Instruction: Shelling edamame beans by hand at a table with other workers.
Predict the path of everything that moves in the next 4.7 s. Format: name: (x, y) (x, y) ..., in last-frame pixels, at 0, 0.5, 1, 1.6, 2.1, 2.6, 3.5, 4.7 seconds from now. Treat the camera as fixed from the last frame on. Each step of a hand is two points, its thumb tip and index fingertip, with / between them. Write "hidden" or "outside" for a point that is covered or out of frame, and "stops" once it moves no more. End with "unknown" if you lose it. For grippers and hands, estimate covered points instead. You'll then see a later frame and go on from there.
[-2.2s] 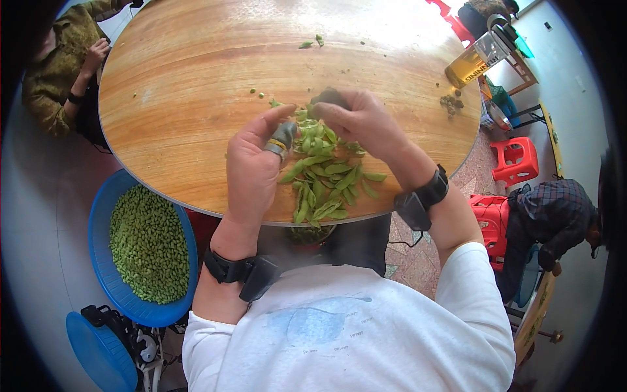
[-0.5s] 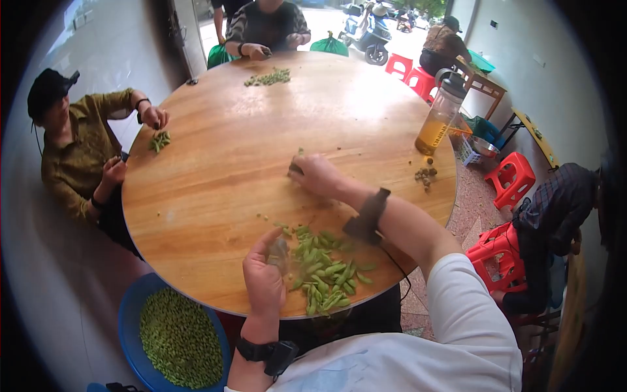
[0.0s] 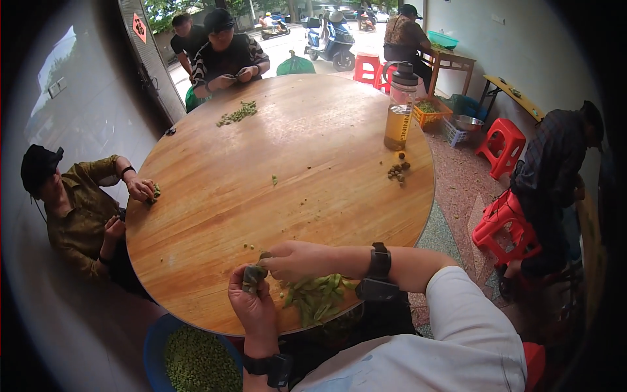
green edamame pod: (274, 180) (274, 180) (274, 180) (271, 182) (269, 183) (261, 256) (265, 262) (265, 260)
left hand: (252, 273)/(246, 266) (252, 274)/(248, 270) (264, 270)/(257, 261) (270, 278)/(267, 262) (293, 278)/(297, 261) (265, 271)/(256, 254) (259, 272)/(257, 267) (260, 272)/(257, 265)
right hand: (263, 263)/(276, 273) (267, 270)/(277, 279) (269, 262)/(280, 268) (276, 180)/(273, 177) (274, 185)/(278, 180) (268, 251)/(273, 246) (272, 266)/(281, 276) (272, 266)/(276, 266)

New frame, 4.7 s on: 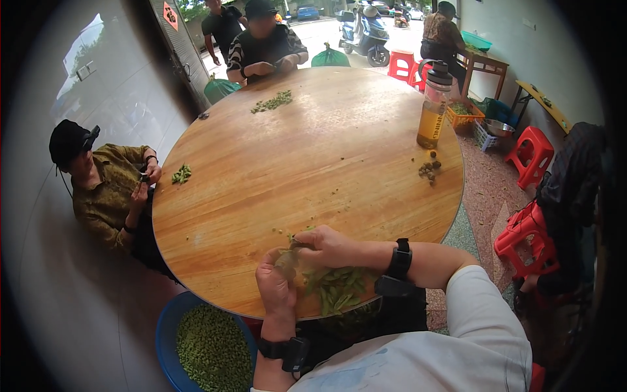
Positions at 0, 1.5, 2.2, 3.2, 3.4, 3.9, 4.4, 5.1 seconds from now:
pile of empty edamame shells: (337, 287) (337, 287) (337, 287) (334, 273) (355, 287) hidden hidden hidden
bunch of green edamame pods: (273, 102) (273, 102) (272, 104) (300, 191) stops
left hand: (286, 256)/(284, 249) (262, 290)/(252, 275) (261, 291)/(257, 282) (308, 240)/(300, 218) (345, 282)/(352, 257) (301, 256)/(300, 242) (281, 248)/(277, 239) (281, 248)/(279, 241)
right hand: (298, 251)/(302, 251) (288, 115)/(290, 108) (272, 111)/(276, 107) (306, 181)/(303, 172) (325, 178)/(329, 173) (313, 190)/(317, 188) (298, 237)/(305, 244) (300, 247)/(305, 257)

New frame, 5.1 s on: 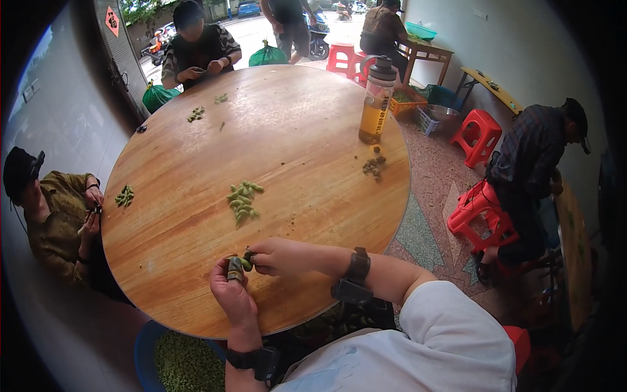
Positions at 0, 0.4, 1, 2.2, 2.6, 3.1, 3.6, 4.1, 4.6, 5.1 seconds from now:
green edamame pod: hidden hidden hidden (250, 263) (249, 251) (249, 250) (243, 265) hidden hidden hidden
left hand: (234, 264)/(229, 257) (241, 258)/(241, 254) (240, 264)/(243, 254) (241, 261)/(239, 255) (245, 261)/(239, 252) (247, 261)/(242, 252) (243, 262)/(242, 258) (239, 266)/(235, 248) (210, 262)/(220, 257) (221, 274)/(228, 256)
right hand: (252, 261)/(258, 270) (254, 259)/(259, 266) (254, 210)/(261, 202) (255, 255)/(259, 266) (255, 261)/(263, 261) (256, 251)/(260, 256) (254, 239)/(265, 245) (262, 227)/(268, 229) (224, 270)/(230, 271) (232, 274)/(244, 277)

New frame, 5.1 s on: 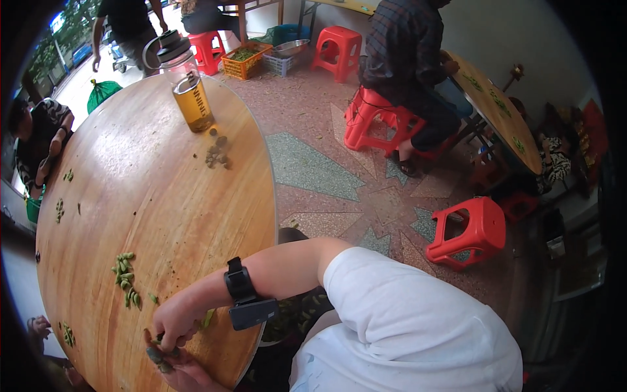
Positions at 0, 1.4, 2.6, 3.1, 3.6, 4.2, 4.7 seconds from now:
green edamame pod: (157, 345) (172, 342) (168, 338) hidden hidden hidden hidden
left hand: (165, 358)/(157, 338) (160, 350)/(160, 343) (167, 340)/(157, 331) (168, 344)/(161, 343) (176, 335)/(163, 328) (194, 330)/(181, 312) (178, 329)/(162, 316)
right hand: (171, 352)/(182, 348) (178, 336)/(185, 342) (165, 330)/(179, 327) (173, 339)/(184, 343) (172, 330)/(183, 331) (148, 252)/(149, 243) (139, 257)/(142, 248)

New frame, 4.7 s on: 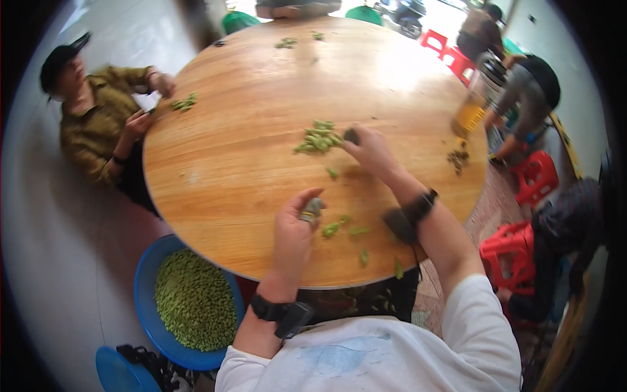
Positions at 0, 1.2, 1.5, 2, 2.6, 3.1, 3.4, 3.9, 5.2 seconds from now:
green edamame pod: (332, 173) (332, 173) (332, 173) (327, 174) (314, 203) (322, 203) (316, 196) hidden hidden
left hand: (316, 208)/(319, 188) (316, 206)/(315, 197) (307, 205)/(313, 192) (317, 218)/(326, 196) (304, 207)/(307, 194) (314, 209)/(315, 196) (311, 208)/(313, 195) (318, 209)/(321, 190) (310, 207)/(308, 193)
right hand: (345, 140)/(351, 138) (325, 202)/(329, 214) (326, 201)/(332, 215) (333, 172)/(341, 168) (324, 201)/(332, 218) (328, 201)/(329, 211) (327, 193)/(326, 207) (339, 146)/(345, 143) (322, 204)/(325, 208)

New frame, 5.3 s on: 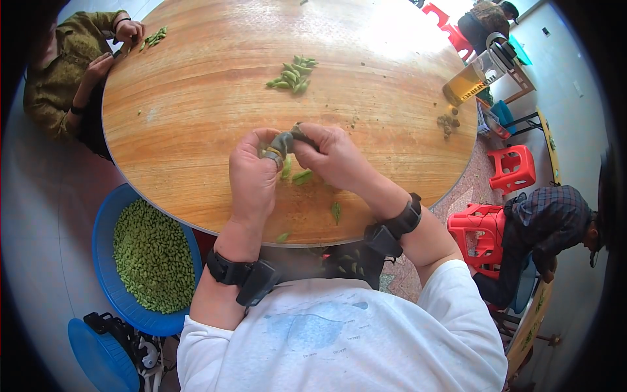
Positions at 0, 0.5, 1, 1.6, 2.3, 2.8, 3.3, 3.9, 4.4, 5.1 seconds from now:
green edamame pod: (291, 137) (301, 150) hidden hidden hidden hidden hidden hidden hidden hidden
green edamame pod: hidden hidden (290, 134) (293, 147) (292, 153) (307, 201) stops
green edamame pod: hidden hidden hidden hidden hidden (304, 107) (294, 146) (289, 137) (283, 141) hidden
left hand: (281, 151)/(282, 131) (291, 155)/(301, 134) (280, 145)/(280, 128) (279, 145)/(282, 134) (286, 156)/(301, 139) (293, 148)/(294, 125) (279, 142)/(281, 129) (296, 149)/(295, 133) (275, 144)/(285, 127) (276, 142)/(277, 129)
right hand: (295, 144)/(299, 151) (305, 86)/(316, 81) (298, 134)/(304, 146) (301, 144)/(305, 158) (312, 78)/(315, 77) (316, 111)/(320, 119) (306, 145)/(308, 162) (303, 143)/(305, 159) (298, 83)/(311, 81) (304, 140)/(310, 157)

